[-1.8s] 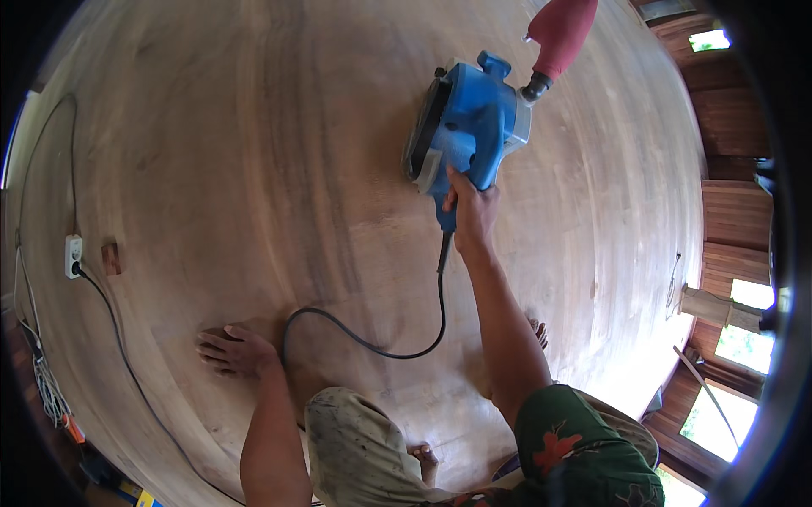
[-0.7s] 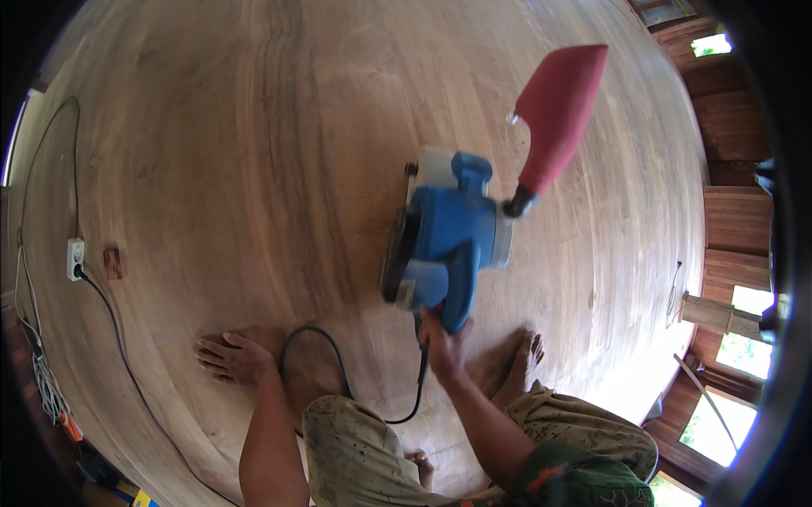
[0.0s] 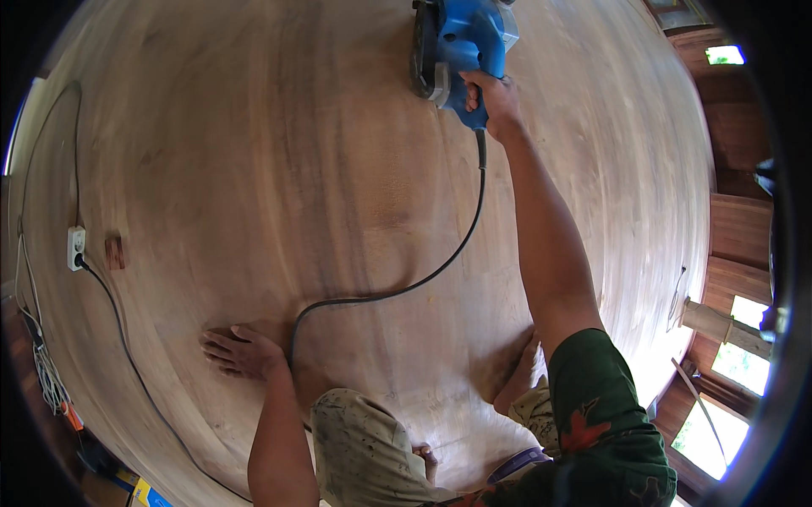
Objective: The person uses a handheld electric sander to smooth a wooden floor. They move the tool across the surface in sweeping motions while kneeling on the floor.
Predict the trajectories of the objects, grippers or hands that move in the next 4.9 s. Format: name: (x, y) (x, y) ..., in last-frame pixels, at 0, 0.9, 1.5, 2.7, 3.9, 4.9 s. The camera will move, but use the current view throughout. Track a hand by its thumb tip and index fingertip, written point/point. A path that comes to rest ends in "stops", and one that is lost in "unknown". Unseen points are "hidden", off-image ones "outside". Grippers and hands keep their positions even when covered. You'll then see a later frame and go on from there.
blue belt sander with pink dust bag: (463, 38) (400, 62) (449, 117) (460, 69) (478, 88) (495, 240)
right hand: (464, 73)/(468, 82) (436, 103)/(446, 112) (460, 183)/(472, 197) (463, 113)/(473, 135) (483, 132)/(490, 152) (492, 308)/(495, 322)

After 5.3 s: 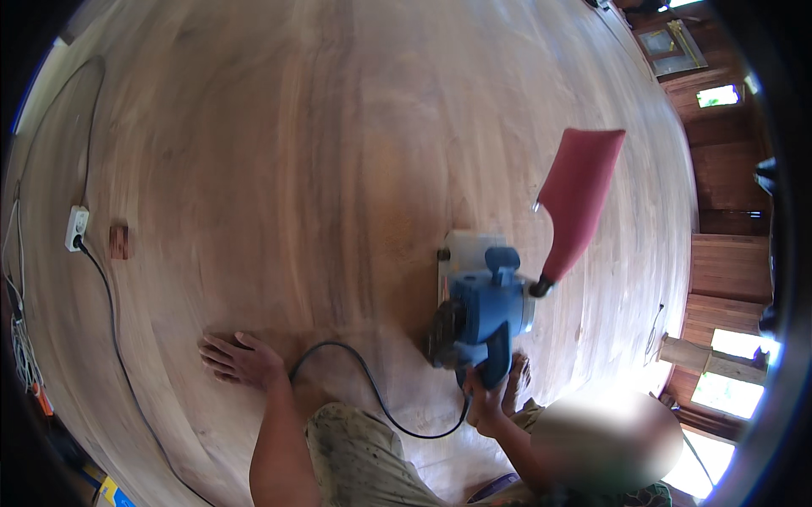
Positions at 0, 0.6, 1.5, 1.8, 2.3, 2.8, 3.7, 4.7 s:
blue belt sander with pink dust bag: (483, 312) (462, 128) (446, 277) (459, 247) (463, 110) (448, 75) (428, 100) (427, 128)
left hand: (236, 335)/(205, 338) (233, 328)/(201, 332) (439, 327)/(426, 316) (449, 282)/(442, 293) (447, 123)/(439, 129) (438, 88)/(430, 93) (412, 117)/(407, 127) (408, 149)/(406, 162)
right hand: (468, 367)/(475, 375) (442, 176)/(446, 186) (437, 375)/(422, 338) (473, 385)/(471, 368) (470, 382)/(491, 357) (465, 387)/(487, 360) (469, 383)/(491, 356) (480, 380)/(499, 355)

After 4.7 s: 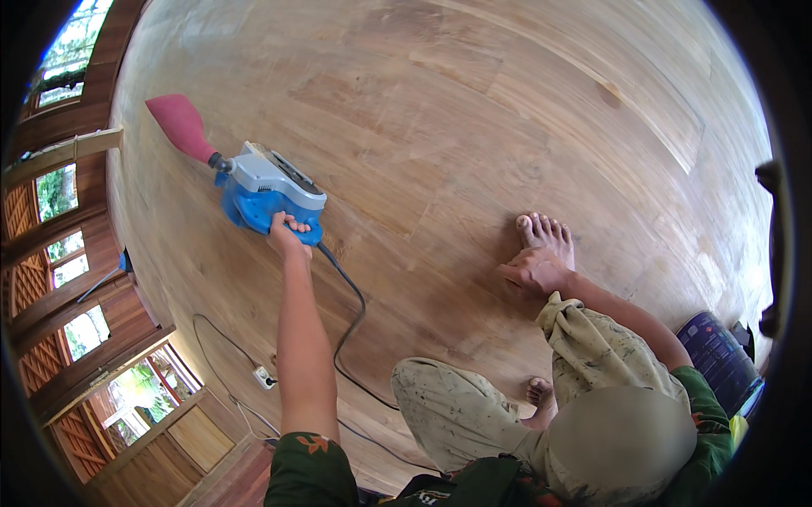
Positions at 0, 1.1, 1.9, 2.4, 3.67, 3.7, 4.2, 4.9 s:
blue belt sander with pink dust bag: (269, 194) (328, 235) (385, 262) (439, 271) (257, 176) (255, 175) (239, 150) (257, 177)
left hand: (280, 212)/(287, 219) (349, 265)/(356, 274) (422, 303)/(419, 308) (493, 306)/(496, 313) (283, 188)/(287, 197) (279, 185)/(283, 194) (247, 148)/(252, 153) (276, 183)/(280, 190)
right hand: (514, 272)/(526, 224) (512, 270)/(525, 222) (508, 271)/(525, 220) (523, 271)/(516, 243) (411, 251)/(390, 207) (405, 253)/(384, 209) (410, 267)/(379, 235) (500, 162)/(492, 126)

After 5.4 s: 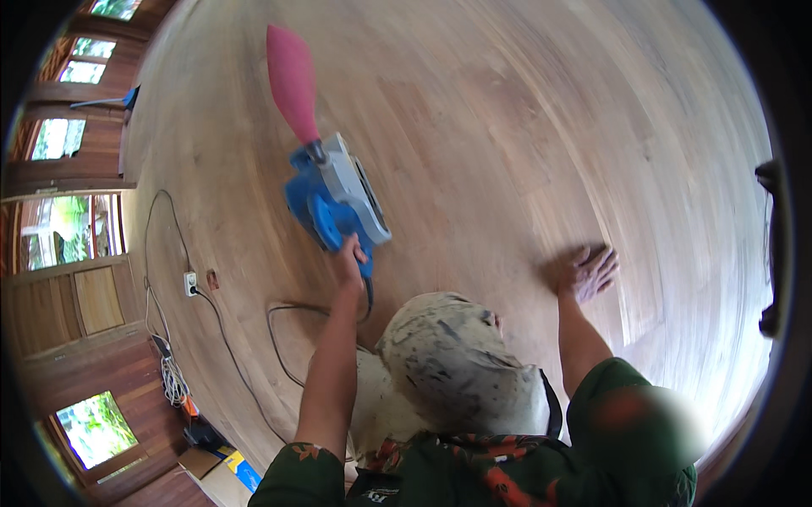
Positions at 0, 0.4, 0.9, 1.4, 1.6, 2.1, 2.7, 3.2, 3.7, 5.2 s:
blue belt sander with pink dust bag: (335, 203) (380, 251) (400, 207) (352, 97) (338, 70) (347, 60) (366, 99) (396, 151) (433, 231) (384, 79)
left hand: (354, 233)/(351, 243) (418, 294)/(411, 298) (441, 252)/(436, 261) (371, 119)/(367, 128) (350, 85)/(346, 93) (355, 74)/(352, 82) (381, 118)/(379, 125) (424, 191)/(415, 195) (475, 294)/(468, 298) (401, 100)/(394, 106)

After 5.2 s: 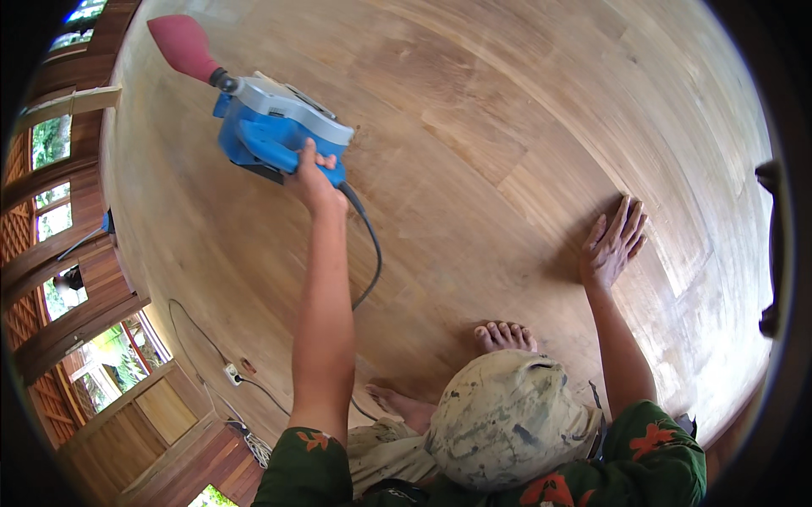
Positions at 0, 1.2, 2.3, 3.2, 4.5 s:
blue belt sander with pink dust bag: (279, 129) (338, 122) (249, 137) (305, 249) (216, 163)
left hand: (310, 140)/(306, 151) (387, 142)/(383, 157) (269, 144)/(270, 154) (342, 285)/(338, 296) (228, 176)/(228, 179)

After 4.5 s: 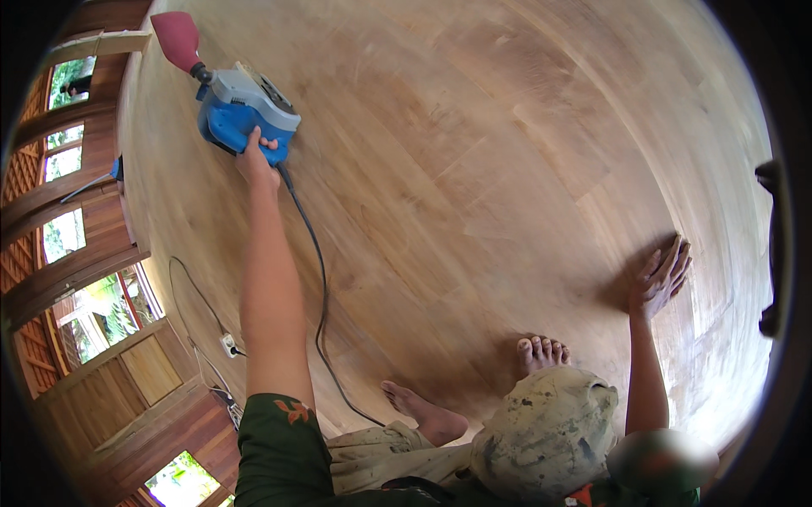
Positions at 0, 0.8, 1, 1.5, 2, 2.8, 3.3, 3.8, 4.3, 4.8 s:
blue belt sander with pink dust bag: (247, 112) (272, 163) (288, 188) (346, 260) (360, 284) (351, 264) (347, 272) (346, 275) stops
left hand: (259, 127)/(258, 131) (295, 183)/(294, 193) (318, 219)/(317, 231) (381, 310)/(376, 318) (408, 354)/(404, 362) (391, 320)/(391, 328) (387, 324)/(384, 330) (384, 326)/(382, 332) (383, 325)/(380, 333) (389, 330)/(384, 336)
right hand: (659, 251)/(680, 237) (693, 311)/(710, 302) (696, 363)/(702, 375) (686, 370)/(689, 375) (713, 359)/(717, 365) (687, 362)/(692, 368) (689, 362)/(692, 367) unknown

